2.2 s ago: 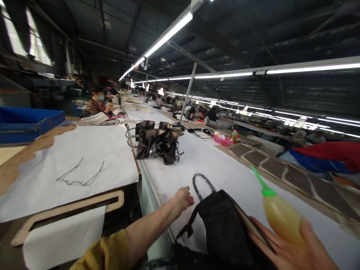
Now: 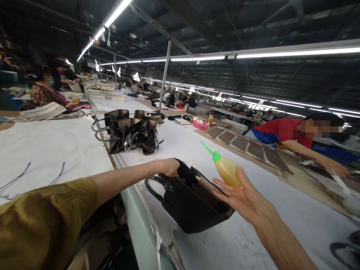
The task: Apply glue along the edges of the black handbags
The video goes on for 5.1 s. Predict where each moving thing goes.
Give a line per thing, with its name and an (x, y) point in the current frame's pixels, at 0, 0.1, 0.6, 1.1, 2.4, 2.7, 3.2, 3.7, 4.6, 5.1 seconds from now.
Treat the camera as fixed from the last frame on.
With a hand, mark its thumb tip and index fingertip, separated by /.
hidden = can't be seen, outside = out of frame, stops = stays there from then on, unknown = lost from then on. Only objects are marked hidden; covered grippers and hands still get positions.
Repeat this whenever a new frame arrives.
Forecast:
black handbag with wrapped handles: (194, 201) (196, 201) (194, 200) (196, 201) outside outside outside outside outside outside
yellow glue bottle with green nozzle: (228, 170) (227, 172) (224, 170) (227, 170) outside outside (255, 255) (252, 255) (247, 254) (249, 254)
left hand: (180, 181)/(179, 172) (186, 182)/(185, 171) (197, 184)/(194, 183) (191, 180)/(193, 181) (182, 227)/(182, 224) (180, 227)/(180, 223) (179, 227)/(178, 222) (180, 225)/(179, 222) stops
right hand: (232, 170)/(223, 169) (231, 170)/(222, 171) (227, 168)/(218, 170) (232, 168)/(224, 166) outside/(279, 268) outside/(268, 253) outside/(260, 243) unknown

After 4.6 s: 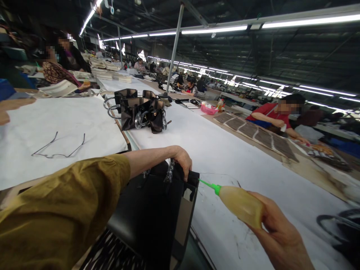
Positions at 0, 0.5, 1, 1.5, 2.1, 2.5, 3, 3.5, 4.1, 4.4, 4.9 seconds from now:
black handbag with wrapped handles: (156, 216) (157, 214) (164, 206) (171, 196) (170, 196) (170, 197) (170, 196) (171, 195) stops
yellow glue bottle with green nozzle: (241, 204) (242, 204) (245, 206) (249, 199) (243, 201) (243, 200) (240, 203) (235, 219) (241, 198) (240, 204) (233, 229)
left hand: (186, 184)/(186, 182) (186, 183)/(187, 181) (189, 178)/(190, 178) (195, 174)/(197, 173) stops
right hand: (245, 216)/(246, 196) (246, 216)/(248, 197) (248, 217)/(251, 198) (250, 209)/(254, 195) (246, 209)/(250, 195) (246, 206)/(247, 195) (243, 210)/(243, 201) (238, 227)/(237, 214) (243, 205)/(245, 194) (242, 211)/(244, 201) (235, 237)/(235, 223)

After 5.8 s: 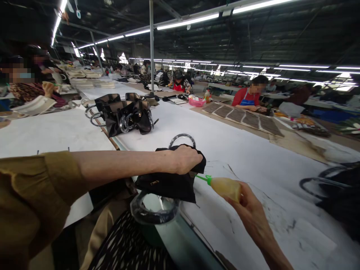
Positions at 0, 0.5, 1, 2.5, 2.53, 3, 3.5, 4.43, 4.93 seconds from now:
black handbag with wrapped handles: (170, 180) (175, 171) (172, 182) (168, 193) (168, 193) (168, 201) (167, 203) (166, 207) (166, 207)
yellow glue bottle with green nozzle: (226, 188) (220, 184) (220, 183) (220, 188) (220, 189) (223, 193) (223, 194) (224, 197) (222, 199)
left hand: (187, 166)/(194, 163) (187, 158)/(185, 158) (186, 164)/(184, 167) (184, 172)/(183, 175) (184, 173)/(183, 175) (180, 179)/(180, 182) (180, 181)/(179, 183) stops
right hand: (225, 194)/(228, 185) (221, 189)/(222, 179) (220, 187)/(223, 188) (220, 191)/(226, 194) (220, 191)/(226, 195) (223, 194)/(228, 197) unknown

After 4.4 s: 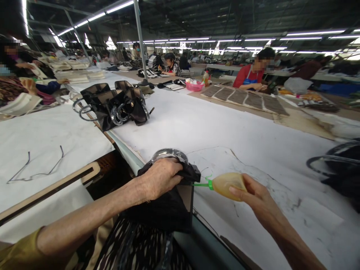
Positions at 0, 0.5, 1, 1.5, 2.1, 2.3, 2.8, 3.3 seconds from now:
black handbag with wrapped handles: (165, 202) (165, 201) (165, 201) (164, 205) (163, 211) stops
yellow glue bottle with green nozzle: (228, 186) (226, 188) (229, 188) (234, 198) (240, 222) (231, 202) (243, 223) (257, 240)
left hand: (181, 176)/(180, 178) (181, 176)/(180, 177) (180, 176)/(180, 178) (180, 178)/(181, 179) (176, 186)/(176, 189) (175, 187)/(175, 190) (177, 184)/(177, 187) (179, 183)/(179, 185)
right hand: (232, 186)/(233, 186) (228, 187)/(234, 191) (230, 188)/(233, 189) (235, 198)/(238, 199) (240, 226)/(243, 221) (232, 206)/(241, 210) (243, 227)/(247, 222) (262, 242)/(252, 231)

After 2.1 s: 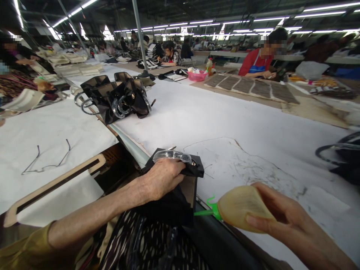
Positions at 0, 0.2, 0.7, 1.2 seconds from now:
yellow glue bottle with green nozzle: (244, 208) (235, 190) (248, 209) (262, 225)
right hand: (245, 212)/(247, 207) (236, 193)/(245, 197) (248, 212)/(251, 209) (266, 227)/(256, 217)

